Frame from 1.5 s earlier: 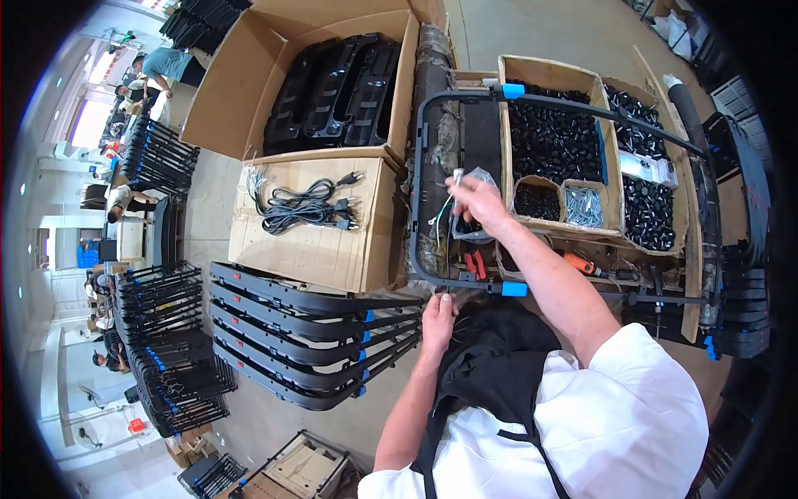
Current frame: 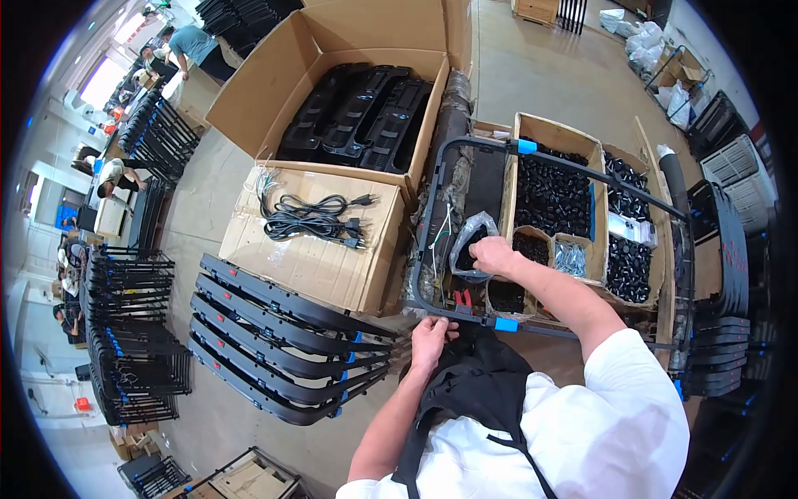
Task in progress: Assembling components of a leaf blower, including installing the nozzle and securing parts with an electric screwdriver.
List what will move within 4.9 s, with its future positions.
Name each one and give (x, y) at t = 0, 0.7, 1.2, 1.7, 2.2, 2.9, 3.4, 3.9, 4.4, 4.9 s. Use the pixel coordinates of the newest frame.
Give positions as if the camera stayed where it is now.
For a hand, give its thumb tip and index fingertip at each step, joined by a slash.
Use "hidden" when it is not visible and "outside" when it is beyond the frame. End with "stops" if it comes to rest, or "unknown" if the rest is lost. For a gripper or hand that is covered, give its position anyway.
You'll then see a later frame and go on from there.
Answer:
black power cord with exposed wire ends: (436, 297) (441, 296) (444, 299) (443, 301) (448, 301) (432, 307) (437, 317) (434, 317) (436, 323) (441, 319)
small black cord clip: hidden (488, 252) (472, 341) (444, 326) (448, 320) (440, 323) (433, 325) (431, 327) (433, 328) (437, 333)
left hand: (443, 318)/(449, 321) (446, 317)/(449, 323) (443, 317)/(444, 321) (442, 315)/(442, 319) (446, 318)/(448, 331) (439, 332)/(440, 327) (435, 330)/(441, 328) (434, 331)/(442, 332) (436, 333)/(444, 332) (439, 337)/(445, 338)
right hand: (478, 262)/(479, 259) (488, 258)/(490, 251) (474, 341)/(469, 343) (446, 318)/(442, 316) (452, 326)/(444, 320) (442, 328)/(438, 322) (443, 325)/(437, 319) (437, 330)/(432, 326) (440, 331)/(435, 327) (439, 339)/(438, 334)

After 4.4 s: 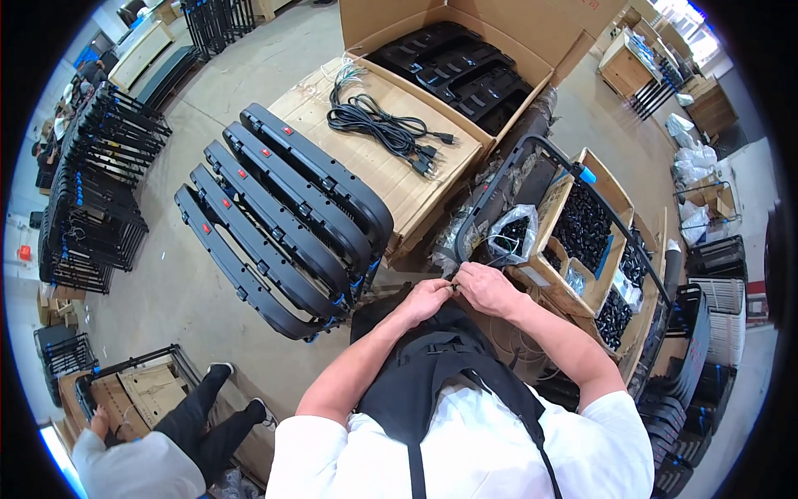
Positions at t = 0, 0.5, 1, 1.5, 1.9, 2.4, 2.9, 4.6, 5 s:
black power cord with exposed wire ends: (458, 282) (463, 279) (462, 290) (468, 284) (473, 284) (475, 279) (470, 277) (493, 253) (496, 255)
small black cord clip: (453, 286) (452, 293) (446, 303) (453, 296) hidden hidden hidden hidden hidden
red-handled pliers: hidden hidden (469, 279) (463, 320) (454, 322) (452, 313) (454, 312) (461, 303) (457, 309)
left hand: (450, 292)/(455, 295) (449, 298)/(451, 303) (446, 304)/(445, 308) (454, 298)/(456, 303) (455, 292)/(457, 300) (453, 289)/(453, 298) (446, 280)/(449, 285) (491, 255)/(478, 250) (492, 254)/(480, 249)
right hand: (463, 290)/(461, 284) (458, 297)/(459, 292) (461, 283)/(478, 271) (454, 325)/(459, 324) (454, 343)/(470, 319) (455, 339)/(472, 307) (451, 340)/(475, 302) (439, 312)/(470, 294) (441, 321)/(472, 296)

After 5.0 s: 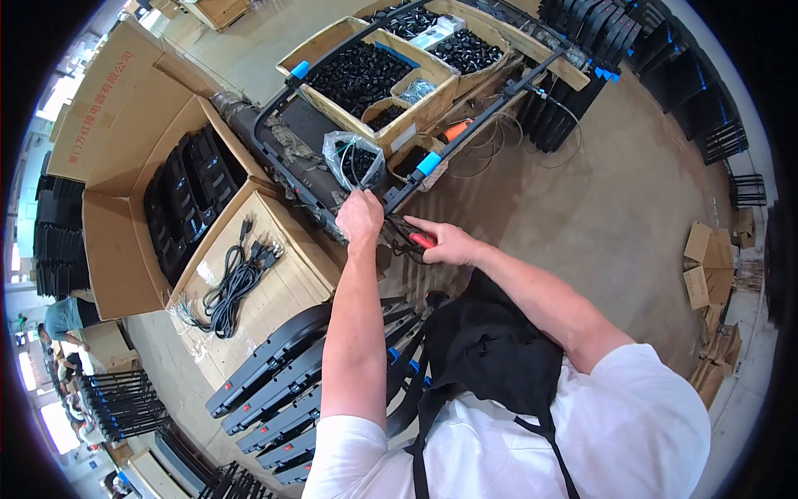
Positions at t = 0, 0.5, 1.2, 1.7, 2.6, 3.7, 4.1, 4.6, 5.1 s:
black power cord with exposed wire ends: (363, 195) (357, 196) (362, 188) (356, 194) (347, 161) stops
red-handled pliers: (418, 238) (425, 235) (404, 215) (390, 215) stops
black vented plastic cover: hidden hidden hidden hidden hidden (171, 149) (285, 164) (310, 171) (310, 172)
left hand: (366, 193)/(360, 203) (364, 197)/(360, 209) (370, 197)/(367, 213) (364, 207)/(364, 224) (197, 220)/(188, 226) (74, 111)/(73, 121) (152, 144)/(143, 143) (347, 230)/(330, 236) (354, 234)/(330, 241)
right hand: (426, 259)/(406, 220) (448, 249)/(435, 244) (409, 225)/(408, 210) (389, 249)/(391, 258) (446, 187)/(441, 195) (308, 129)/(268, 84) (334, 151)/(336, 155) (333, 167)/(342, 177) (338, 162)/(338, 167)

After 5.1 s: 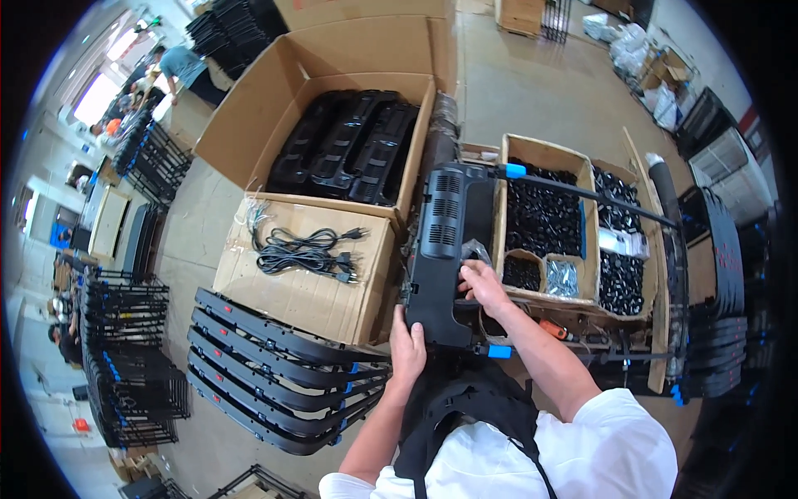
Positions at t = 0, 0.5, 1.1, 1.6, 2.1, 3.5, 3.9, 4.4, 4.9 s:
black vented plastic cover: (440, 256) (444, 236) stops
orange power screwdriver: (554, 329) (554, 329) (554, 329) (560, 331) (570, 372) (511, 297) (472, 242) (437, 221) (430, 225)
handful of black screws: hidden hidden hidden (502, 324) (509, 319) (452, 306) (446, 275) stops
left hand: (413, 327)/(397, 309) (492, 352)/(494, 347) (499, 337)/(498, 321) (500, 314)/(501, 318) (503, 304)/(510, 310) (440, 283)/(452, 284) (435, 257)/(448, 257) (440, 257)/(455, 259) (443, 260)/(454, 259)
right hand: (464, 267)/(461, 267) (539, 380)/(530, 385) (542, 333)/(536, 335) (549, 323)/(549, 328) (560, 363)/(560, 356) (491, 310)/(491, 276) (460, 258)/(462, 225) (431, 237)/(429, 212) (428, 241)/(421, 224)

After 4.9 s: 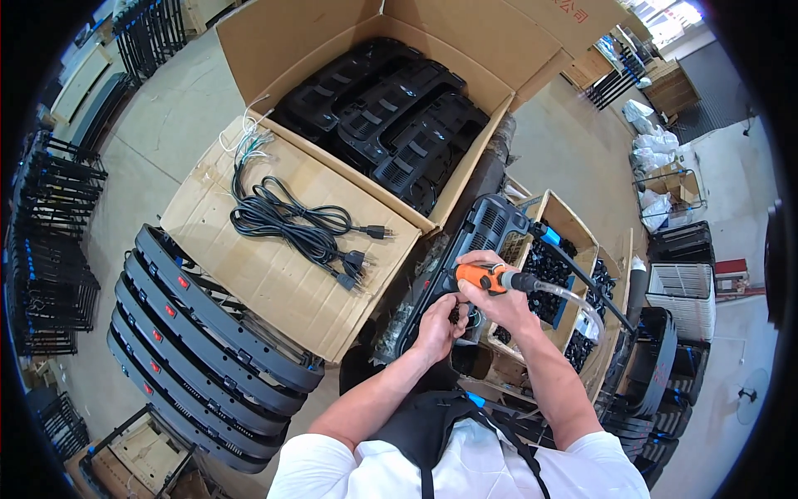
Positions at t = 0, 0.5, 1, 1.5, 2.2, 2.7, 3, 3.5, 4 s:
orange power screwdriver: (484, 277) (483, 271) (540, 340) (534, 404) (517, 430) (513, 425) (506, 422) (490, 419) (482, 417)
handful of black screws: (454, 316) (460, 323) (463, 334) (448, 393) (452, 404) hidden hidden hidden hidden
left hand: (453, 296)/(465, 299) (468, 300)/(475, 304) (468, 313)/(472, 315) (448, 371)/(457, 377) (452, 383)/(462, 389) (430, 370)/(437, 369) (446, 363)/(449, 355) (446, 363)/(446, 354) (426, 382)/(434, 383)
right hand: (465, 286)/(465, 264) (462, 281)/(465, 253) (516, 343)/(530, 312) (515, 408)/(528, 379) (496, 431)/(512, 408) (492, 426)/(509, 402) (484, 425)/(499, 400) (470, 420)/(480, 400) (464, 421)/(467, 402)

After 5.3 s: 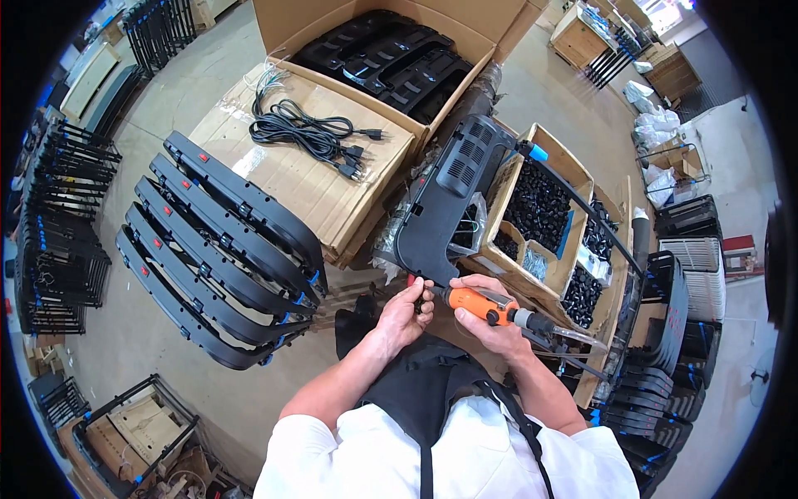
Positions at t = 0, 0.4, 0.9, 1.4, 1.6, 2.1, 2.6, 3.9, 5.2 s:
orange power screwdriver: (483, 306) (463, 290) (451, 289) (472, 274) (479, 263) (474, 250) (465, 233) (434, 214) (554, 232)
handful of black screws: (419, 307) (425, 311) (422, 309) (413, 299) (408, 284) (413, 265) (422, 268) hidden hidden
left hand: (416, 278)/(429, 284) (420, 288)/(435, 295) (422, 288)/(433, 292) (416, 275)/(424, 277) (408, 255)/(417, 263) (406, 239)/(418, 242) (414, 244)/(429, 245) (390, 199)/(402, 195) (452, 254)/(459, 257)
right hand: (461, 314)/(465, 281) (443, 297)/(447, 268) (434, 298)/(434, 275) (447, 283)/(454, 249) (455, 272)/(463, 236) (449, 260)/(456, 225) (441, 240)/(447, 209) (415, 227)/(416, 208) (536, 235)/(541, 206)

